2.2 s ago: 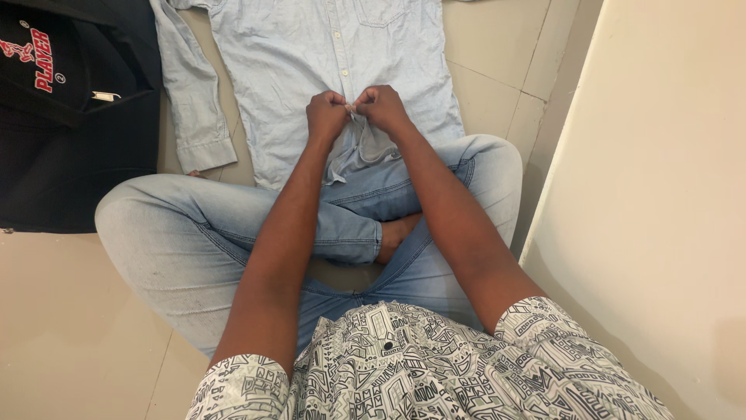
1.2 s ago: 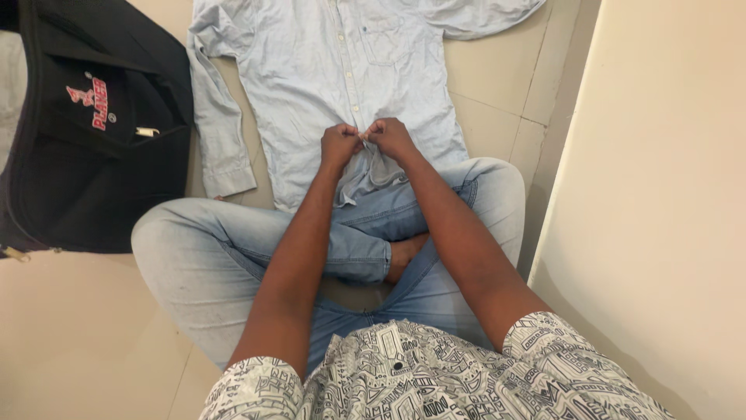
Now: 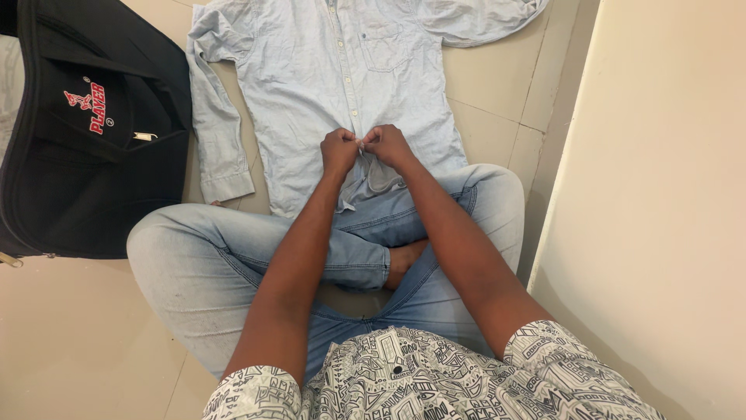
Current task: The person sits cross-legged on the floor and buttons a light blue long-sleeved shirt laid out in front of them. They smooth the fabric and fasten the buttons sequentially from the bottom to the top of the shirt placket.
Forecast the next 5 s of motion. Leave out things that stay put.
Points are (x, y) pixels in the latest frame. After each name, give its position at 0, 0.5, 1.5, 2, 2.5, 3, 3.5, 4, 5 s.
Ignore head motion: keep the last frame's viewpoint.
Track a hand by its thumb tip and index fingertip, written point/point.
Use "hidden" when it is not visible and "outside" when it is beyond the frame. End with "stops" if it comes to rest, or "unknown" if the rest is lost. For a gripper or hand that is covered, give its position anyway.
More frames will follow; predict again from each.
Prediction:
right hand: (363, 147)/(367, 144) (368, 139)/(366, 139) (363, 135)/(364, 136) (363, 135)/(365, 134) (360, 136)/(366, 137) (359, 137)/(362, 135) (359, 134)/(363, 133) (361, 136)/(363, 132) (373, 135)/(370, 130)

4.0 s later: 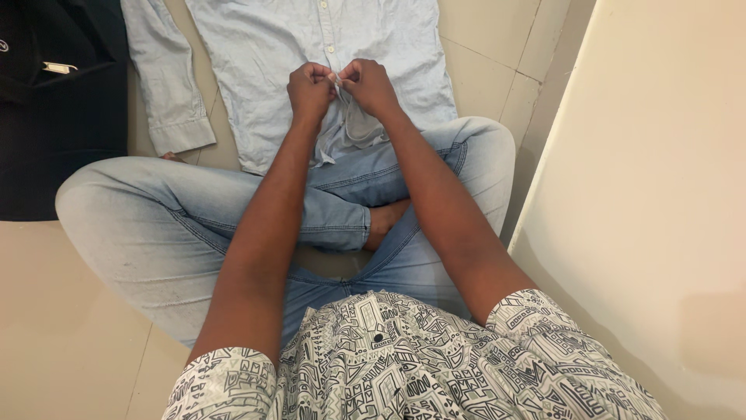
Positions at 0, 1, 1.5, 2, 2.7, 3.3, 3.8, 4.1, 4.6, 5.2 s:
left hand: (333, 75)/(331, 73) (325, 89)/(326, 72) (333, 121)/(302, 80) (296, 108)/(293, 92) (330, 112)/(278, 64) (329, 107)/(273, 56) (330, 106)/(298, 66) (331, 107)/(307, 73) (331, 89)/(328, 93) (342, 100)/(338, 83)
right hand: (341, 83)/(343, 78) (354, 82)/(351, 76) (360, 112)/(360, 83) (380, 104)/(372, 98) (356, 107)/(363, 58) (352, 94)/(368, 47) (355, 87)/(360, 62) (355, 82)/(359, 66) (341, 108)/(351, 101) (345, 91)/(352, 89)

